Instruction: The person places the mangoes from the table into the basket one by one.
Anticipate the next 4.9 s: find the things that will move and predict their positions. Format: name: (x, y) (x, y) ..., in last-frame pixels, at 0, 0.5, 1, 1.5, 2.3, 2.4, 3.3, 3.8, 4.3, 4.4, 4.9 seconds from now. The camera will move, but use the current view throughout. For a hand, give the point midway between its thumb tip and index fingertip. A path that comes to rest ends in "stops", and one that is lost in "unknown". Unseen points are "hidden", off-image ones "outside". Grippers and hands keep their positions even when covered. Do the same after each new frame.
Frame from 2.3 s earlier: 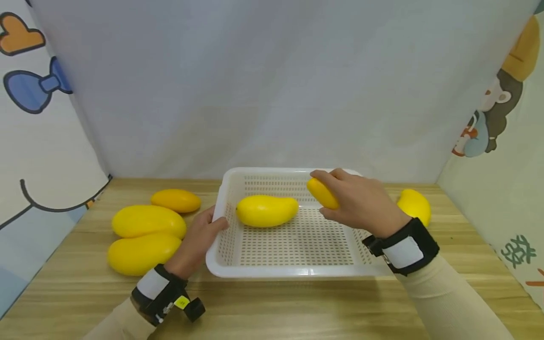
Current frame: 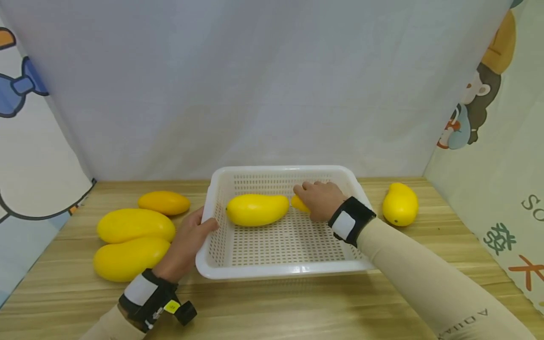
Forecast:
right hand: (300, 201) (299, 204) (296, 205) (295, 202) (293, 199) (292, 199) (287, 192) (290, 174) (297, 172) (298, 173) (314, 180)

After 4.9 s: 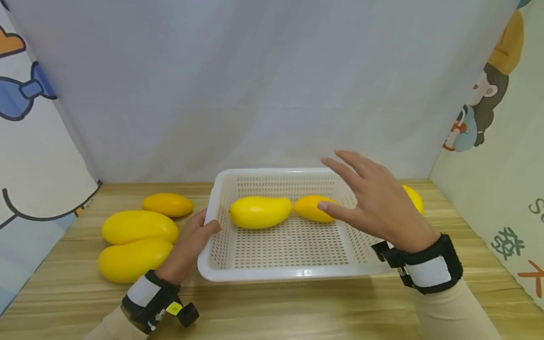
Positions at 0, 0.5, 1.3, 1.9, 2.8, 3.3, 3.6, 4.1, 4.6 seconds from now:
large yellow mango: (411, 202) (411, 202) (411, 202) (411, 202) (411, 202) (411, 202) (403, 205) (401, 203) (398, 204)
right hand: (317, 183) (328, 194) (345, 190) (385, 163) (408, 156) (396, 180) (394, 188) (387, 194) (382, 194)

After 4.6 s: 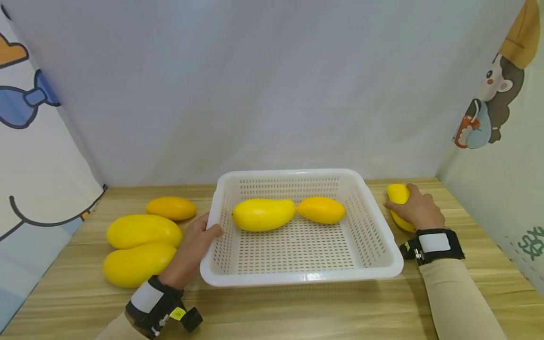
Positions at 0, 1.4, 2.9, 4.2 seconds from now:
large yellow mango: (404, 208) (413, 188) (393, 174) (329, 176)
right hand: (387, 194) (397, 174) (377, 162) (319, 168)

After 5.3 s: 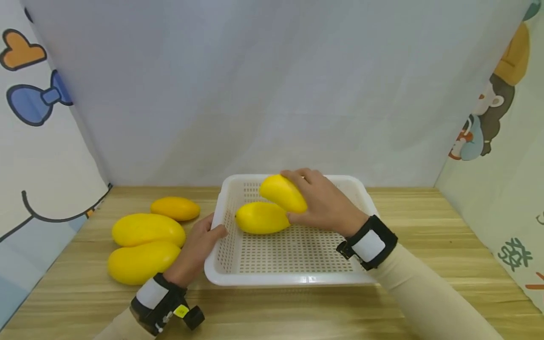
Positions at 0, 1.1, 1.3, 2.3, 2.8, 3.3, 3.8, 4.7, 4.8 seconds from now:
large yellow mango: (289, 196) (274, 220) (272, 223) (266, 236) (262, 240) (263, 244) (264, 246) stops
right hand: (281, 193) (263, 215) (262, 218) (256, 231) (253, 234) (254, 237) (254, 240) (254, 245) (254, 245)

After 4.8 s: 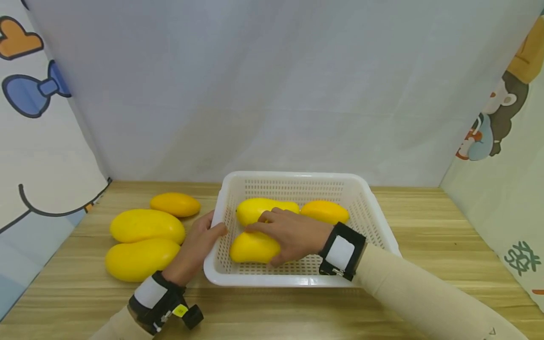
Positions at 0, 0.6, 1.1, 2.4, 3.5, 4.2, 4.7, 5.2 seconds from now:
right hand: (255, 244) (255, 245) (256, 246) (256, 246) (253, 239) (260, 208) (292, 171) (359, 157)

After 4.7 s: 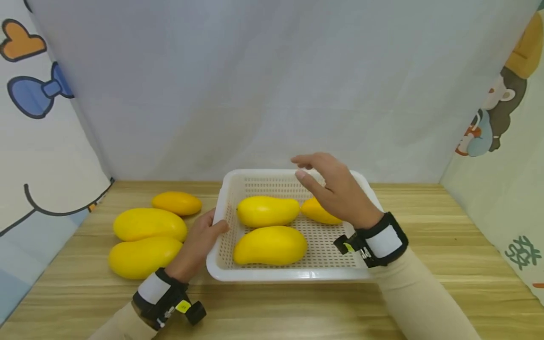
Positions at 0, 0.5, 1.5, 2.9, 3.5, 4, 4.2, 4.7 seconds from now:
right hand: (292, 168) (359, 153) (394, 158) (363, 187) (350, 194) (350, 199) stops

